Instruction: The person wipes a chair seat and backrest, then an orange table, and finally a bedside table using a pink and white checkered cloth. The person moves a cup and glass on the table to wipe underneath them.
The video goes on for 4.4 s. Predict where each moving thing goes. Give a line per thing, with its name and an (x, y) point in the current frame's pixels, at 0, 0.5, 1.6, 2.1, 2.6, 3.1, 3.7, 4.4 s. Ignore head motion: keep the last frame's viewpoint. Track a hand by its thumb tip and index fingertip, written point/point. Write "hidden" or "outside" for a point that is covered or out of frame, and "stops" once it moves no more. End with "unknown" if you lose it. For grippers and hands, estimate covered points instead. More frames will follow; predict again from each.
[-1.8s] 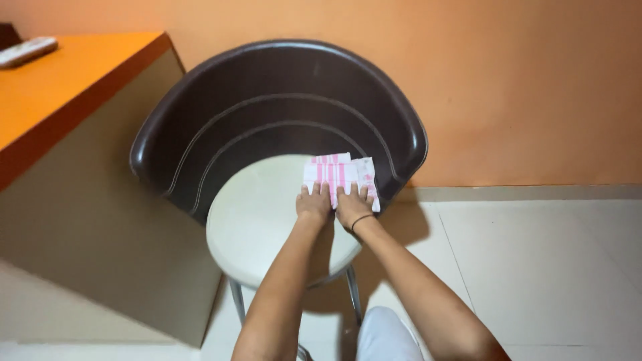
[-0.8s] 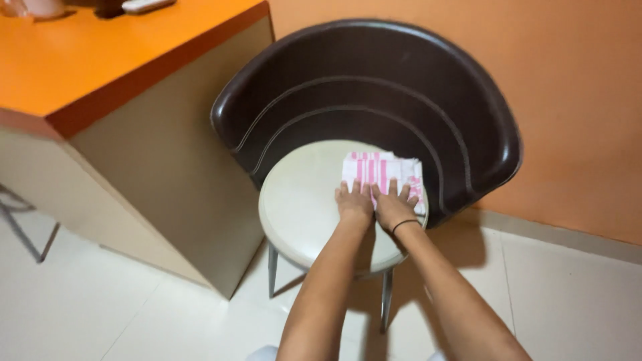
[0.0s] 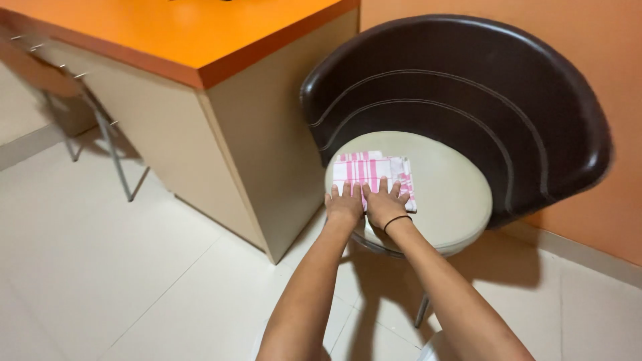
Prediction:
pink and white checkered cloth: (373, 182) (362, 180) (281, 108) outside outside outside (224, 30) (226, 30)
left hand: (357, 206)/(356, 182) (344, 200)/(346, 179) (261, 136)/(265, 139) outside outside (210, 31)/(222, 27) (202, 62)/(214, 37) (202, 38)/(210, 25)
right hand: (369, 208)/(363, 184) (359, 201)/(353, 180) (289, 81)/(282, 99) outside outside outside (198, 55)/(213, 26) (211, 48)/(232, 45)

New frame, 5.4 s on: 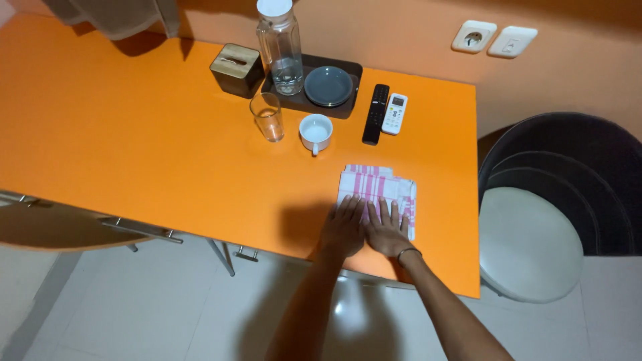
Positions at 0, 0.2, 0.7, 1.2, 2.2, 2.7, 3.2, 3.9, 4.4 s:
pink and white checkered cloth: (377, 200) (373, 183) (354, 195) (290, 210) (285, 183) (283, 180) (305, 176) stops
white cup with handle: (316, 132) (316, 132) (316, 132) (316, 132) (316, 133) (321, 139) (375, 131) (342, 124) (336, 119)
left hand: (362, 224)/(361, 202) (359, 202)/(358, 182) (341, 214)/(342, 192) (279, 235)/(279, 207) (288, 183)/(286, 157) (287, 186)/(285, 162) (306, 184)/(307, 161) stops
right hand: (365, 226)/(371, 202) (360, 203)/(369, 185) (340, 213)/(350, 195) (274, 223)/(291, 211) (311, 148)/(311, 154) (321, 156)/(317, 162) (370, 152)/(366, 158) (337, 139)/(334, 143) (326, 131)/(326, 134)

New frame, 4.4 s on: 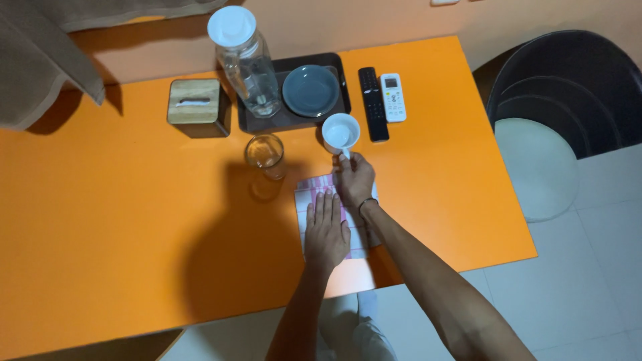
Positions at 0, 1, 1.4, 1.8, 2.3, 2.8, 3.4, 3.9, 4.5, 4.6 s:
pink and white checkered cloth: (336, 216) (295, 248) (296, 242) (296, 241) (278, 260) (209, 257) (149, 215) (120, 258) (116, 278) (122, 273)
clear drinking glass: (267, 157) (274, 148) (286, 135) (287, 134) (277, 135) stops
left hand: (344, 223)/(333, 197) (300, 256)/(288, 227) (299, 248)/(287, 219) (300, 248)/(288, 217) (287, 264)/(270, 230) (220, 261)/(203, 231) (142, 215)/(130, 192) (120, 258)/(111, 231) (119, 280)/(110, 251) (124, 273)/(112, 244)
right hand: (341, 155)/(339, 156) (263, 167)/(280, 150) (272, 150)/(286, 136) (271, 149)/(286, 135) (263, 254)/(264, 227) (186, 253)/(192, 226) (136, 209)/(134, 183) (106, 252)/(108, 225) (96, 275)/(103, 246) (102, 268)/(107, 240)

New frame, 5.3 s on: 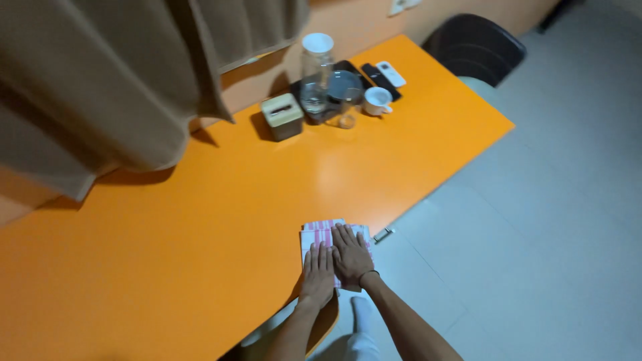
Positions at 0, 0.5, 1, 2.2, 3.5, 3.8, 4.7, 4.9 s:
pink and white checkered cloth: (337, 255) (426, 275) (622, 345) outside outside outside outside outside
left hand: (326, 272)/(328, 245) (424, 286)/(427, 269) (614, 345)/(619, 335) outside outside outside outside outside
right hand: (333, 249)/(335, 227) (443, 284)/(444, 273) outside outside outside outside outside outside

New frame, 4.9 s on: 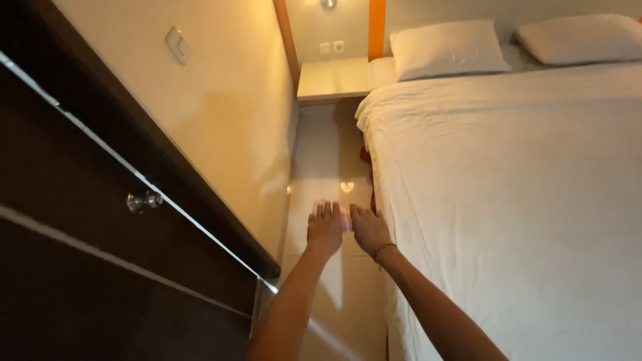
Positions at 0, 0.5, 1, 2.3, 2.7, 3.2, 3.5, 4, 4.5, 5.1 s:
pink and white checkered cloth: (344, 218) (333, 165) (328, 115) (313, 92) (311, 85) (313, 94) stops
left hand: (336, 227)/(333, 202) (325, 168)/(324, 149) (323, 122)/(322, 104) (310, 101)/(309, 91) (309, 95)/(308, 88) (312, 106)/(308, 94) (312, 99)/(310, 95) (310, 95)/(307, 90) stops
right hand: (359, 222)/(354, 205) (343, 169)/(342, 153) (338, 118)/(332, 106) (316, 86)/(314, 81) (314, 82)/(312, 78) (314, 105)/(313, 93) (311, 106)/(313, 94) (311, 94)/(313, 88) stops

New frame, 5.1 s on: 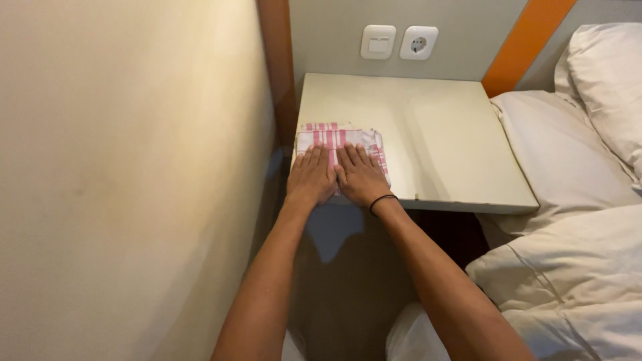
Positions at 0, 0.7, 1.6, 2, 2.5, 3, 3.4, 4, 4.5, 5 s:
pink and white checkered cloth: (341, 160) (340, 157) (339, 148) (337, 125) (336, 109) (339, 128) (339, 135) (339, 109) (338, 97) (339, 97)
left hand: (332, 165)/(323, 146) (331, 158)/(321, 139) (332, 154)/(321, 133) (327, 131)/(318, 113) (327, 114)/(318, 99) (328, 133)/(319, 115) (329, 143)/(319, 123) (329, 111)/(317, 95) (328, 99)/(320, 85) (330, 101)/(319, 87)
right hand: (337, 167)/(340, 149) (336, 163)/(339, 144) (336, 157)/(340, 139) (333, 132)/(337, 116) (332, 115)/(336, 101) (334, 135)/(338, 119) (335, 141)/(338, 125) (335, 114)/(338, 100) (333, 100)/(337, 87) (335, 100)/(338, 88)

